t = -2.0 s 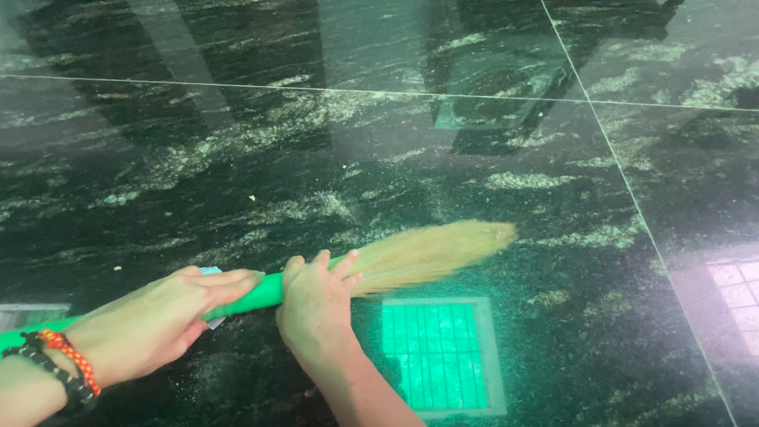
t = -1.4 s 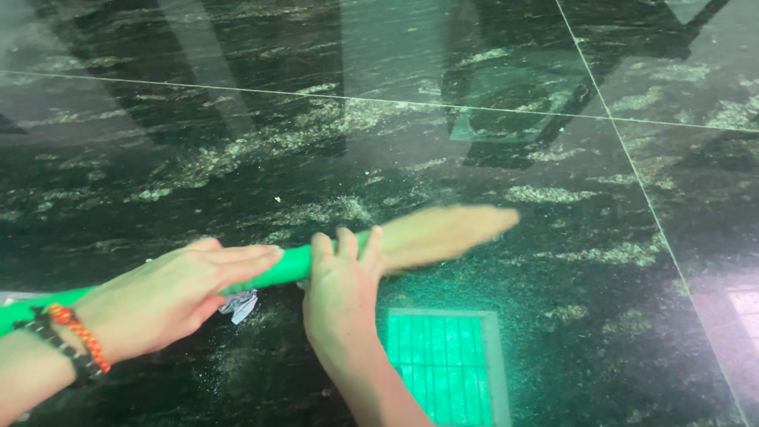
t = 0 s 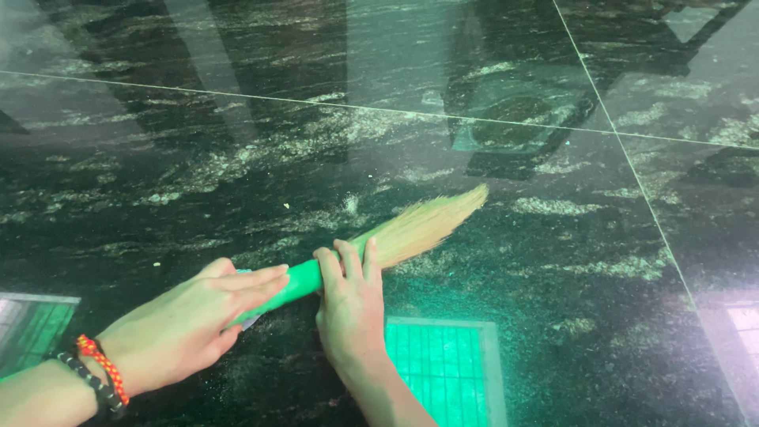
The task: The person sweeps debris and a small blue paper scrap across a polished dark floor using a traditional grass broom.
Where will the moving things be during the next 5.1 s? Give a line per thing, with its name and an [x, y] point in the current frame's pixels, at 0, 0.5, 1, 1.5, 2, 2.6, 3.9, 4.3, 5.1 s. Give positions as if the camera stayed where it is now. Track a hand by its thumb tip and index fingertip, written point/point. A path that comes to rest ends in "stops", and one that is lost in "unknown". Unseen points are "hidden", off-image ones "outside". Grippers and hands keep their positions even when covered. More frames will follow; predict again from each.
grass broom with green handle: [337, 261] [318, 263] [289, 226] [314, 271] [277, 262] [219, 249] [326, 212] [386, 287] [376, 243]
left hand: [237, 331]/[285, 280] [212, 358]/[256, 294] [200, 335]/[235, 264] [201, 363]/[250, 308] [184, 391]/[221, 317] [178, 358]/[187, 274] [174, 371]/[221, 302] [199, 369]/[246, 310] [208, 351]/[253, 301]
right hand: [328, 287]/[321, 249] [307, 297]/[285, 271] [285, 262]/[258, 232] [300, 311]/[288, 270] [272, 312]/[244, 280] [191, 259]/[195, 279] [332, 224]/[349, 203] [401, 298]/[393, 271] [388, 253]/[388, 233]

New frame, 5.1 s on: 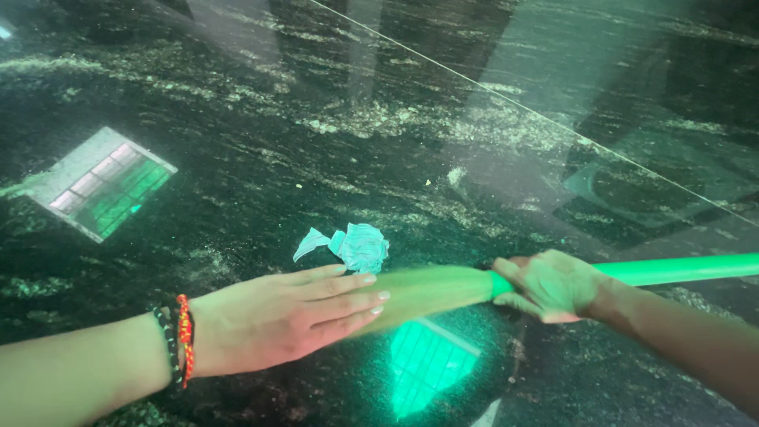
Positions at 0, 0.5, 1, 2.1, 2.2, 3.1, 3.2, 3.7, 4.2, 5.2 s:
grass broom with green handle: [489, 285] [475, 314] [442, 326] [497, 292] [503, 290] [475, 250] [467, 243] [418, 286] [413, 276] [384, 284]
left hand: [323, 331]/[378, 308] [330, 321]/[380, 292] [330, 321]/[383, 294] [315, 332]/[371, 314] [315, 333]/[372, 316] [334, 342]/[388, 321] [338, 346]/[393, 325] [321, 340]/[382, 316] [320, 353]/[380, 322] [288, 371]/[354, 331]
right hand: [498, 302]/[505, 280] [482, 335]/[486, 305] [454, 351]/[458, 316] [507, 309]/[513, 283] [511, 310]/[518, 284] [479, 267]/[500, 249] [472, 262]/[493, 242] [426, 307]/[441, 278] [420, 295]/[439, 274] [392, 305]/[414, 280]

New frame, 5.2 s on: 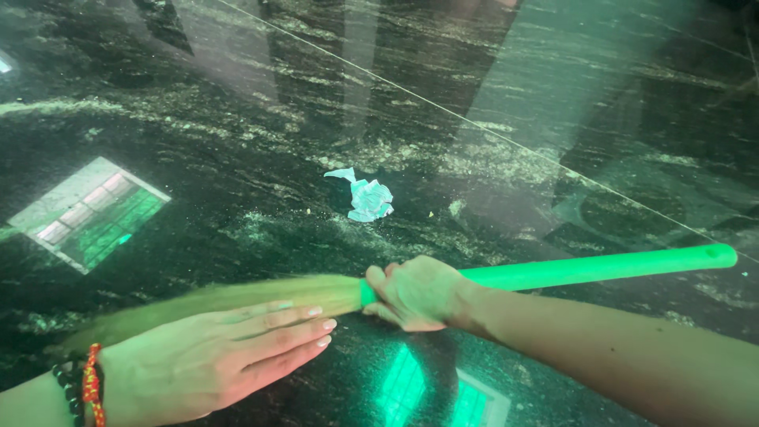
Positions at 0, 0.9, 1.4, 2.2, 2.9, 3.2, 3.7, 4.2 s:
grass broom with green handle: [362, 293] [407, 264] [402, 283] [415, 302] [414, 291] [387, 336] [368, 377] [374, 354]
left hand: [262, 383]/[325, 339] [249, 364]/[313, 323] [244, 335]/[316, 302] [263, 331]/[343, 298] [279, 333]/[359, 296] [294, 332]/[365, 303] [308, 304]/[368, 275] [277, 317]/[339, 289]
right hand: [370, 314]/[391, 288] [414, 280]/[430, 257] [405, 299]/[426, 281] [421, 322]/[442, 298] [413, 310]/[442, 294] [390, 357]/[415, 330] [376, 401]/[399, 368] [379, 379]/[408, 353]

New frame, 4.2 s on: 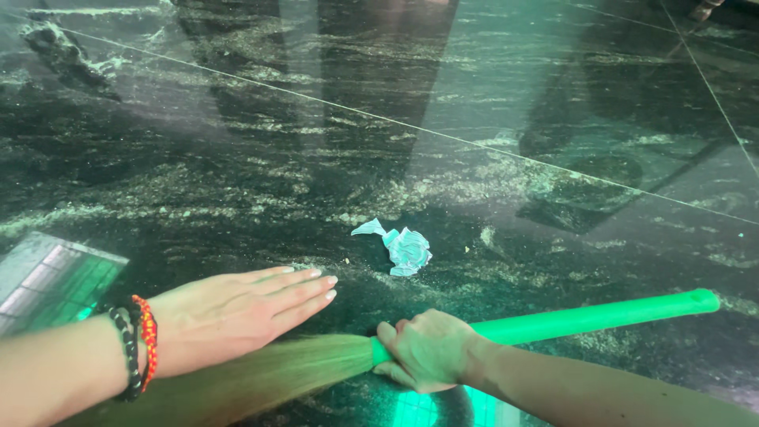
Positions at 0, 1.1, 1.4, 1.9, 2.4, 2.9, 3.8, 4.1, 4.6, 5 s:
grass broom with green handle: [372, 351] [340, 364] [319, 360] [346, 302] [292, 387] [241, 393] [326, 276] [360, 288] [383, 301] [389, 260]
left hand: [275, 320]/[332, 287] [272, 360]/[329, 322] [266, 354]/[324, 314] [259, 323]/[322, 288] [261, 327]/[325, 292] [251, 323]/[314, 288] [243, 326]/[309, 292] stops
right hand: [379, 375]/[405, 347] [348, 389]/[370, 355] [325, 386]/[352, 354] [347, 322]/[376, 304] [297, 415]/[327, 377] [247, 424]/[285, 385] [327, 292]/[354, 282] [357, 302]/[388, 290] [385, 319]/[410, 300] [387, 273]/[413, 262]

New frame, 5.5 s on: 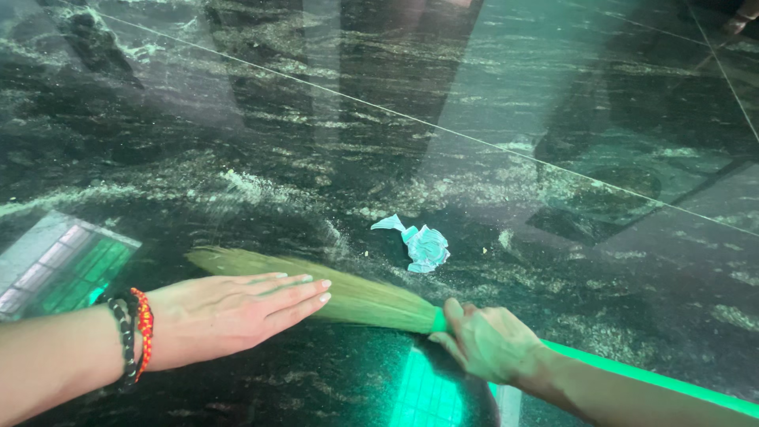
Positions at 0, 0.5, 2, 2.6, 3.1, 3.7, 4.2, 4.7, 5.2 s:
grass broom with green handle: [435, 320] [446, 270] [409, 190] [385, 270] [326, 337] [315, 300] [377, 294] [400, 342] [392, 326]
crumpled blue paper scrap: [425, 247] [433, 236] [446, 315] stops
left hand: [262, 318]/[325, 291] [270, 318]/[334, 292] [353, 239]/[371, 199] [307, 282]/[372, 260] [248, 332]/[316, 317] [226, 317]/[299, 274] [302, 300]/[360, 269] [322, 347]/[386, 315] [319, 340]/[378, 305]
right hand: [436, 335]/[460, 316] [445, 284]/[469, 276] [407, 186]/[373, 192] [441, 301]/[434, 245] [378, 378]/[385, 342] [378, 317]/[369, 287] [437, 309]/[434, 279] [461, 367]/[447, 325] [448, 336]/[448, 303]

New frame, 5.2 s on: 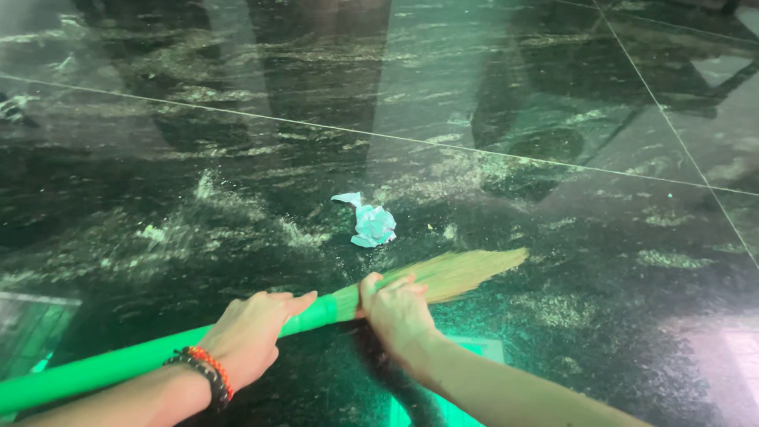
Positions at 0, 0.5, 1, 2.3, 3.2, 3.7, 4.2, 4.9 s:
grass broom with green handle: [336, 307] [332, 303] [318, 287] [324, 276] [405, 269] [423, 275] [402, 246] [486, 238]
crumpled blue paper scrap: [372, 224] [372, 224] [369, 222] [356, 210] stops
left hand: [265, 337]/[317, 290] [267, 353]/[313, 290] [246, 345]/[292, 277] [275, 338]/[301, 274] [340, 316]/[373, 265] [330, 329]/[346, 292] [313, 320]/[329, 274] [346, 327]/[360, 277]
right hand: [391, 304]/[384, 275] [385, 297]/[380, 266] [373, 282]/[362, 245] [375, 264]/[359, 226] [393, 265]/[368, 279] [419, 266]/[395, 278] [397, 237]/[380, 251] [453, 238]/[444, 247]

